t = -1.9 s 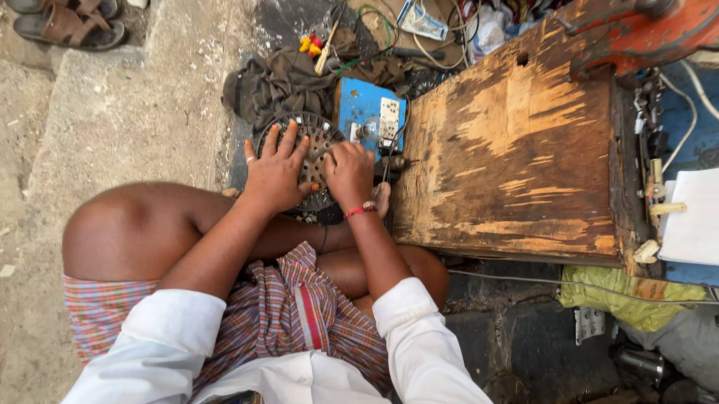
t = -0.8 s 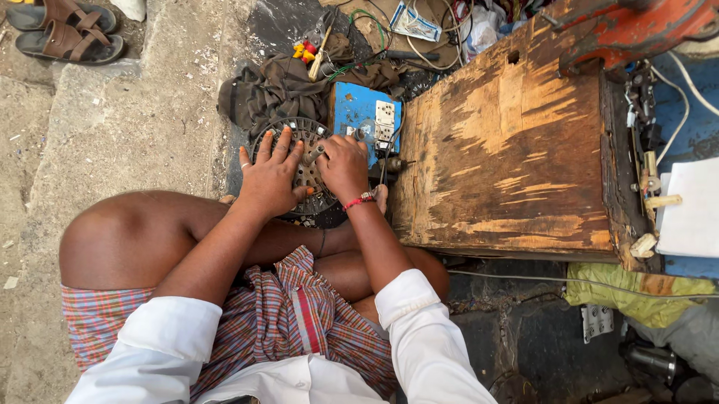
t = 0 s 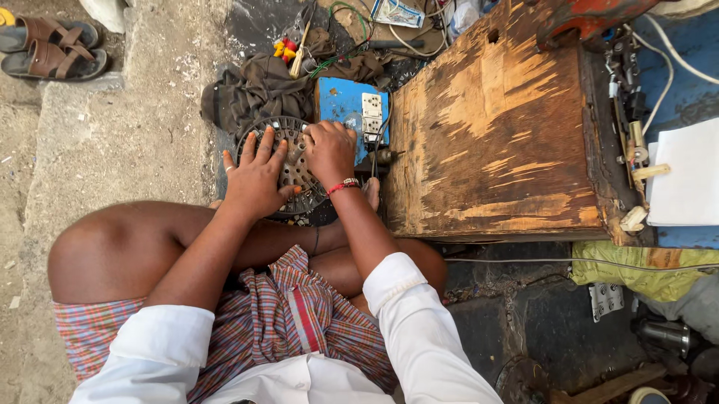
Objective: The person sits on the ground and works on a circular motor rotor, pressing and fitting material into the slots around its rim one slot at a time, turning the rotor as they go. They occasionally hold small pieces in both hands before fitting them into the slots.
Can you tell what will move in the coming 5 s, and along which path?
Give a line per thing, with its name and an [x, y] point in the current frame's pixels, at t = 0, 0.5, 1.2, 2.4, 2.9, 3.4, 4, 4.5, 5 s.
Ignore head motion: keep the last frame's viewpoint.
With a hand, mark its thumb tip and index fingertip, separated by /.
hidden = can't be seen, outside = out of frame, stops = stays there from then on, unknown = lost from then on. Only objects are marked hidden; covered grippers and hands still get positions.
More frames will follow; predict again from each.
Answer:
right hand: [305, 138]/[307, 134] [302, 150]/[299, 140] [300, 138]/[301, 137] [297, 146]/[297, 140] [299, 148]/[300, 143] [316, 149]/[318, 147] [305, 153]/[308, 153] [307, 158]/[305, 154] [302, 159]/[302, 156]

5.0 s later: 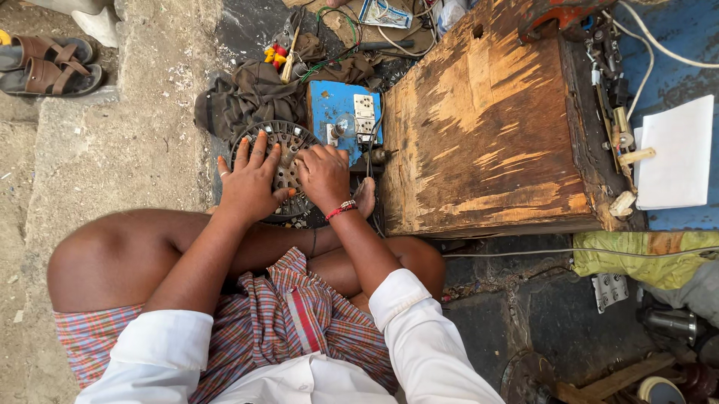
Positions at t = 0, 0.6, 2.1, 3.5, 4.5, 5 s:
left hand: [293, 195]/[277, 145] [292, 194]/[276, 145] [290, 195]/[276, 145] [289, 170]/[286, 158] [258, 166]/[256, 159] [270, 168]/[262, 157]
right hand: [298, 163]/[298, 159] [298, 157]/[301, 155] [295, 158]/[295, 148] [369, 158]/[368, 157] [361, 154]/[360, 151] [351, 152]/[350, 149]

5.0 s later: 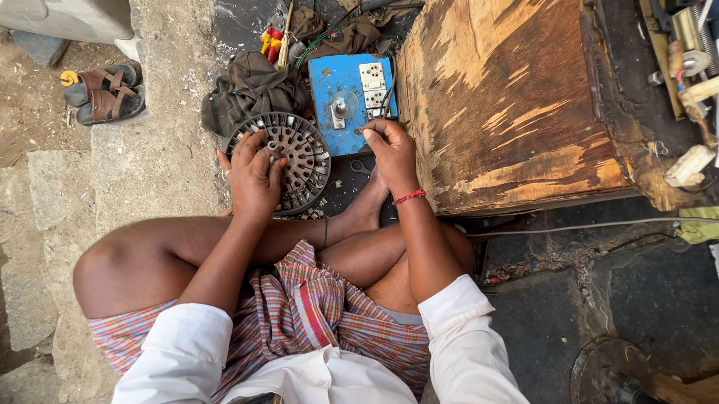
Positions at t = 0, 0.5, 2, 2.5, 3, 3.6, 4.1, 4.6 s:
small thin strip: [359, 130] [326, 155] [312, 207] [319, 203] [324, 202] [319, 202] [319, 202] [321, 197]
left hand: [284, 161]/[274, 152] [278, 200]/[270, 185] [310, 210]/[311, 204] [313, 208]/[313, 199] [318, 207]/[319, 201] [315, 201]/[321, 201] stops
right hand: [366, 131]/[365, 128] [332, 153]/[328, 152] [315, 207]/[314, 200] [324, 202]/[326, 200] [328, 201]/[326, 199] [326, 202]/[321, 200] [324, 199]/[321, 196] [327, 197]/[328, 188]

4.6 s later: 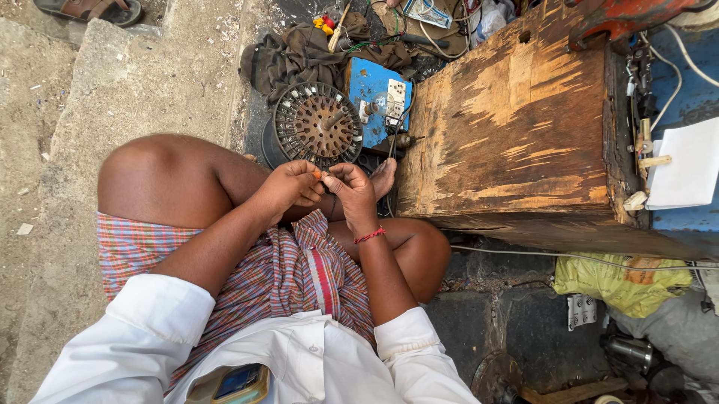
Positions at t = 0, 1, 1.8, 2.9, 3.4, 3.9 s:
left hand: [317, 172]/[322, 177] [301, 144]/[296, 133] [311, 155]/[309, 125] [309, 154]/[306, 127] stops
right hand: [328, 175]/[329, 168] [324, 146]/[326, 141] stops

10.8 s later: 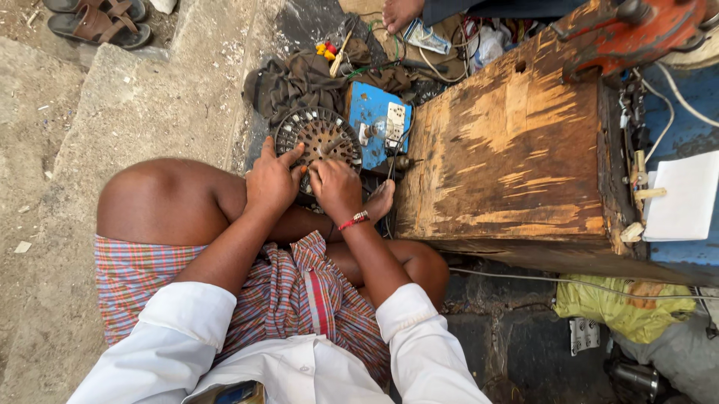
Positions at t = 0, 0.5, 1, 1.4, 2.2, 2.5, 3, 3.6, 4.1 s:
right hand: [313, 169]/[317, 167] [316, 169]/[319, 166] [311, 158]/[314, 157] [314, 155]/[317, 154] [313, 158]/[318, 157] [314, 159]/[318, 156] [318, 155]/[321, 152] [311, 158]/[313, 157] [311, 157]/[314, 158]

